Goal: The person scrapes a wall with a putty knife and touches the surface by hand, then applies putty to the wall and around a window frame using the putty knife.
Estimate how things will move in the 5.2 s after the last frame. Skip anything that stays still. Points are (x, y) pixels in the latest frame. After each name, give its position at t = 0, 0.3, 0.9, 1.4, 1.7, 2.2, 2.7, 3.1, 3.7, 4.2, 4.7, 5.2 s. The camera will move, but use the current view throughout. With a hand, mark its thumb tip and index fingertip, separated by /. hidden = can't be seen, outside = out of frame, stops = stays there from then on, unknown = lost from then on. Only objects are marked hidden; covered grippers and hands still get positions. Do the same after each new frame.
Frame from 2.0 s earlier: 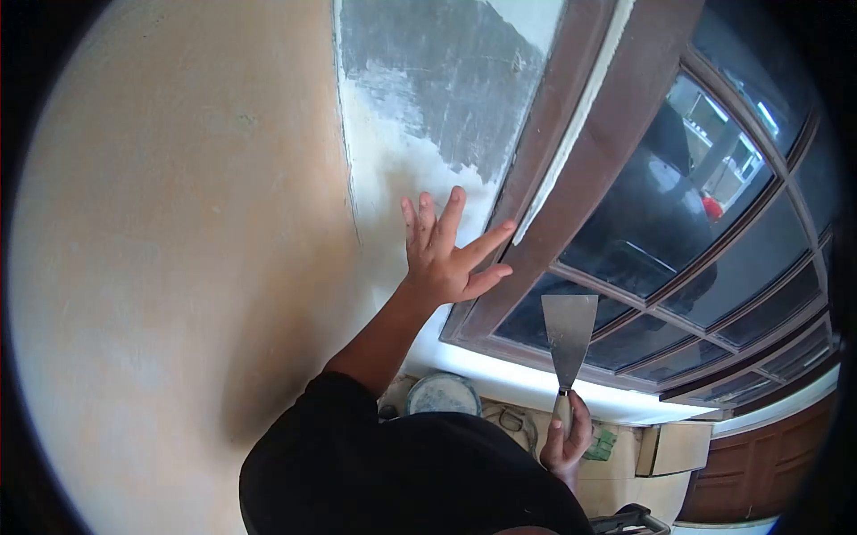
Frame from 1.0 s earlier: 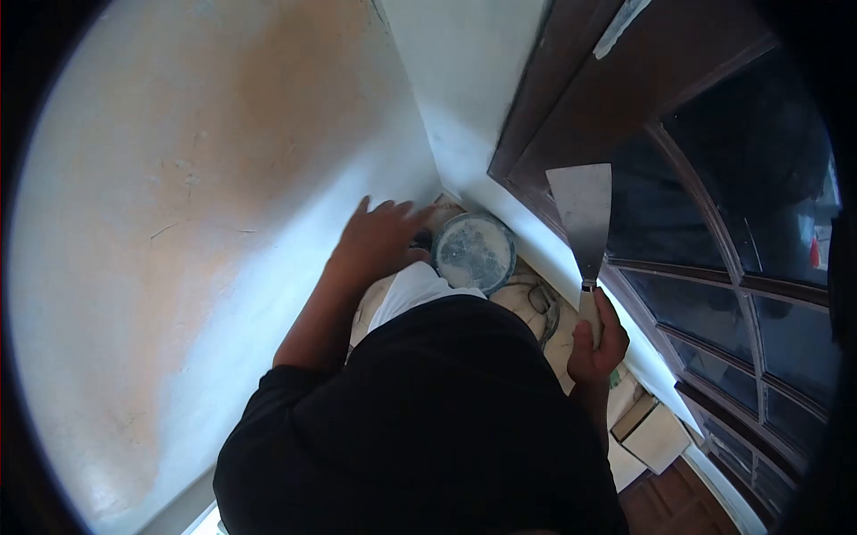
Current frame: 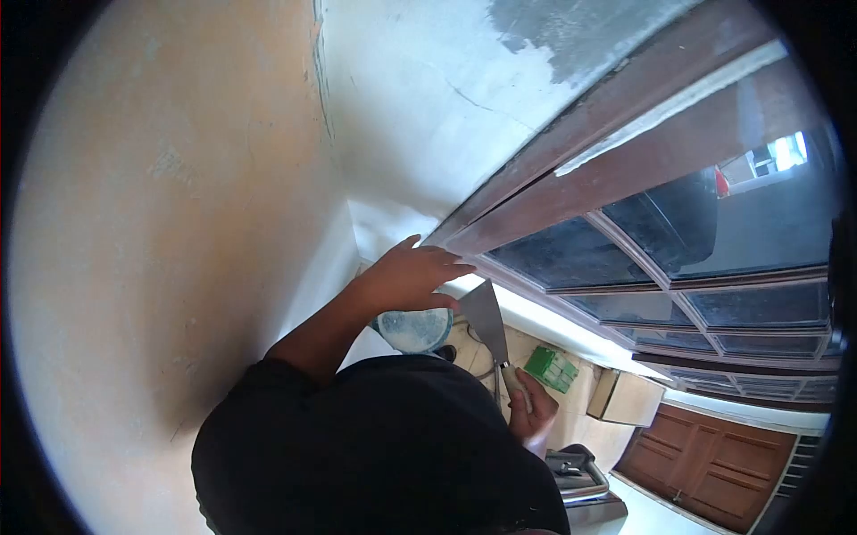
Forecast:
putty knife with cream handle: (498, 350) (537, 332) (541, 304) (477, 318) (521, 321) (580, 296) (579, 140) (582, 131) (496, 114) (490, 139) (474, 130) (474, 143)
left hand: (456, 309)/(471, 267) (462, 282)/(472, 240) (463, 354)/(476, 332) (424, 328)/(434, 311) (435, 287)/(441, 278) (539, 149)/(581, 152) (555, 14)/outside (569, 39)/(556, 12) (548, 90)/(506, 32) (538, 94)/(492, 51) (522, 68)/(475, 38) (515, 63)/(463, 42)
right hand: (516, 390)/(518, 371) (556, 374)/(558, 356) (562, 337)/(558, 322) (514, 359)/(510, 338) (541, 366)/(550, 332) (595, 384)/(643, 350) (625, 304)/(629, 254) (604, 291)/(611, 207) (464, 278)/(488, 151) (497, 271)/(491, 177) (490, 264)/(476, 164) (485, 270)/(476, 169)

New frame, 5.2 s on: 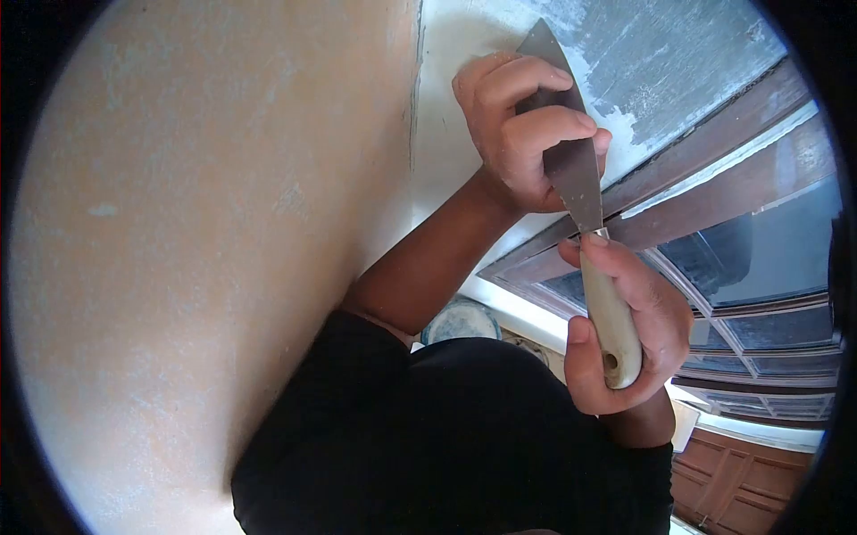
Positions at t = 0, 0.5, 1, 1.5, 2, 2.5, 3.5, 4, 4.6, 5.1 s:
putty knife with cream handle: (585, 211) (595, 212) (588, 202) (590, 212) (594, 205) (589, 208) (591, 215) (595, 217) (597, 224) (586, 213)
right hand: (583, 314)/(594, 239) (588, 309)/(599, 232) (590, 307)/(593, 227) (586, 318)/(597, 236) (589, 314)/(607, 223) (589, 312)/(596, 231) (592, 313)/(594, 235) (583, 315)/(598, 226) (589, 321)/(596, 241) (580, 320)/(595, 232)

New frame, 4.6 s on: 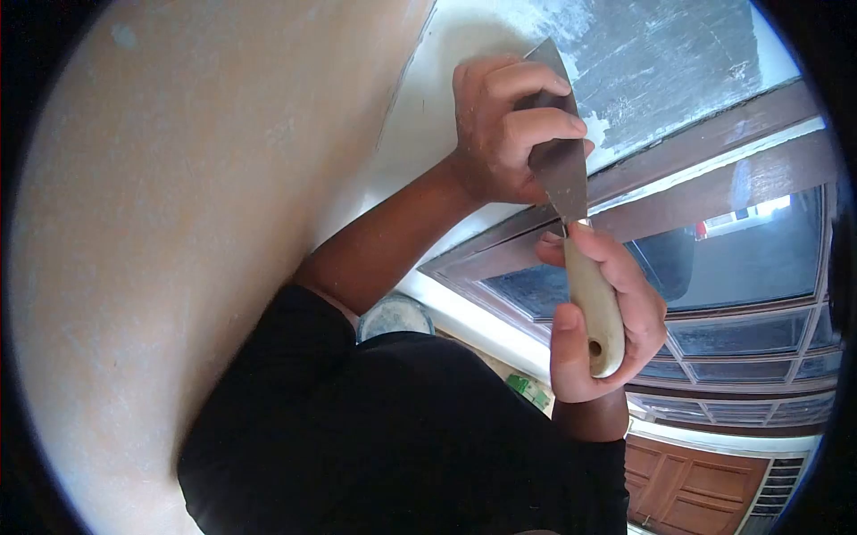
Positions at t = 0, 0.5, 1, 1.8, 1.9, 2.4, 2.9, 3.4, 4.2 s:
putty knife with cream handle: (572, 207) (563, 196) (565, 203) (563, 200) (558, 196) (561, 192) (574, 201) (573, 192) (574, 205)
left hand: (589, 146)/(570, 121) (589, 144)/(568, 118) (587, 143)/(565, 117) (587, 142)/(564, 112) (584, 143)/(563, 117) (587, 143)/(566, 112) (591, 146)/(581, 119) (589, 138)/(565, 101) (585, 152)/(581, 130)
right hand: (559, 297)/(575, 219) (555, 292)/(571, 213) (558, 287)/(573, 215) (558, 286)/(571, 216) (554, 284)/(565, 213) (555, 283)/(573, 207) (574, 288)/(592, 217) (573, 280)/(590, 211) (565, 295)/(582, 228)

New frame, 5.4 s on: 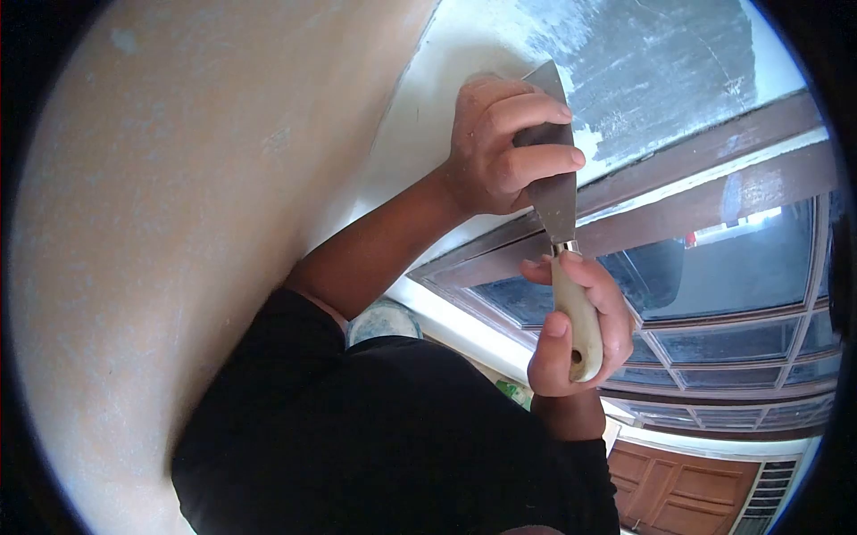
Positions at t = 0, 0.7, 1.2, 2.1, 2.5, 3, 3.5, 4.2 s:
putty knife with cream handle: (560, 226) (559, 218) (560, 222) (560, 225) (560, 215) (574, 343) (564, 355) (506, 387)
left hand: (572, 172)/(578, 166) (574, 166)/(578, 158) (572, 160)/(577, 153) (571, 162)/(575, 156) (569, 156)/(573, 149) (577, 189)/(594, 159) (477, 272)/(460, 216) (438, 356)/(439, 323)
right hand: (546, 306)/(562, 253) (555, 299)/(569, 246) (553, 303)/(566, 250) (551, 300)/(563, 247) (564, 297)/(578, 243) (581, 404)/(581, 375) (571, 385)/(573, 368) (519, 406)/(513, 384)

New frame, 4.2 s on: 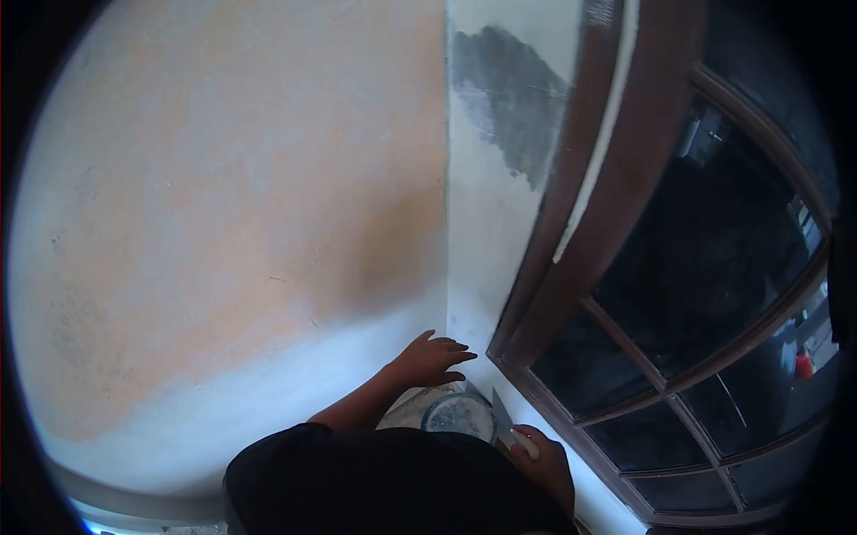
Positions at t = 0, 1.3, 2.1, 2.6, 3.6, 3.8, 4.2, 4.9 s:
putty knife with cream handle: (508, 425) (420, 455) (463, 494) (432, 453) (325, 378) (326, 378) (325, 381) (286, 398)
left hand: (462, 379)/(473, 355) (333, 390)/(326, 356) (197, 326)/(166, 305) (226, 348)/(200, 326) (283, 374)/(286, 365) (280, 379)/(283, 368) (283, 383)/(286, 375) (236, 431)/(241, 422)
right hand: (513, 448)/(517, 429) (417, 472)/(420, 446) (462, 509)/(466, 490) (427, 474)/(431, 464) (315, 413)/(335, 385) (312, 412)/(333, 384) (312, 414)/(333, 387) (276, 426)/(293, 406)

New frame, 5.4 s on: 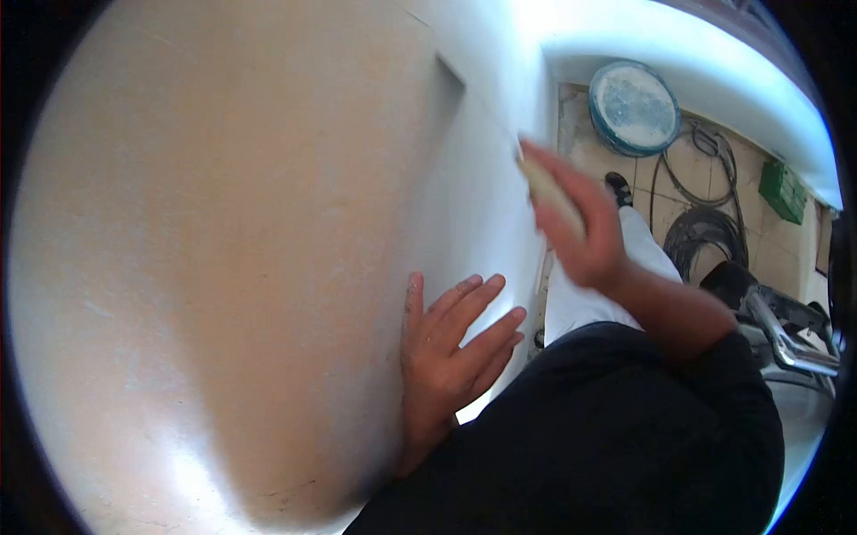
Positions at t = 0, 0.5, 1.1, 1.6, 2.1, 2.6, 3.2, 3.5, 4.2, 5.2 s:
putty knife with cream handle: (514, 150) (515, 101) (503, 229) (506, 180) (514, 83) (521, 43) (500, 63) (513, 191) (480, 65) (525, 145)
left hand: (508, 336)/(516, 310) (511, 331)/(518, 307) (511, 331)/(481, 284) (511, 328)/(491, 282) (511, 329)/(507, 289) (511, 332)/(514, 289) (515, 335)/(510, 297) (512, 330)/(518, 288) (521, 330)/(521, 291) (525, 339)/(526, 308)
right hand: (535, 210)/(528, 146) (524, 150)/(521, 92) (534, 291)/(520, 224) (539, 251)/(523, 177) (545, 168)/(521, 103) (543, 72)/(526, 43) (526, 127)/(509, 64) (531, 237)/(516, 178) (499, 151)/(484, 76) (561, 208)/(537, 143)

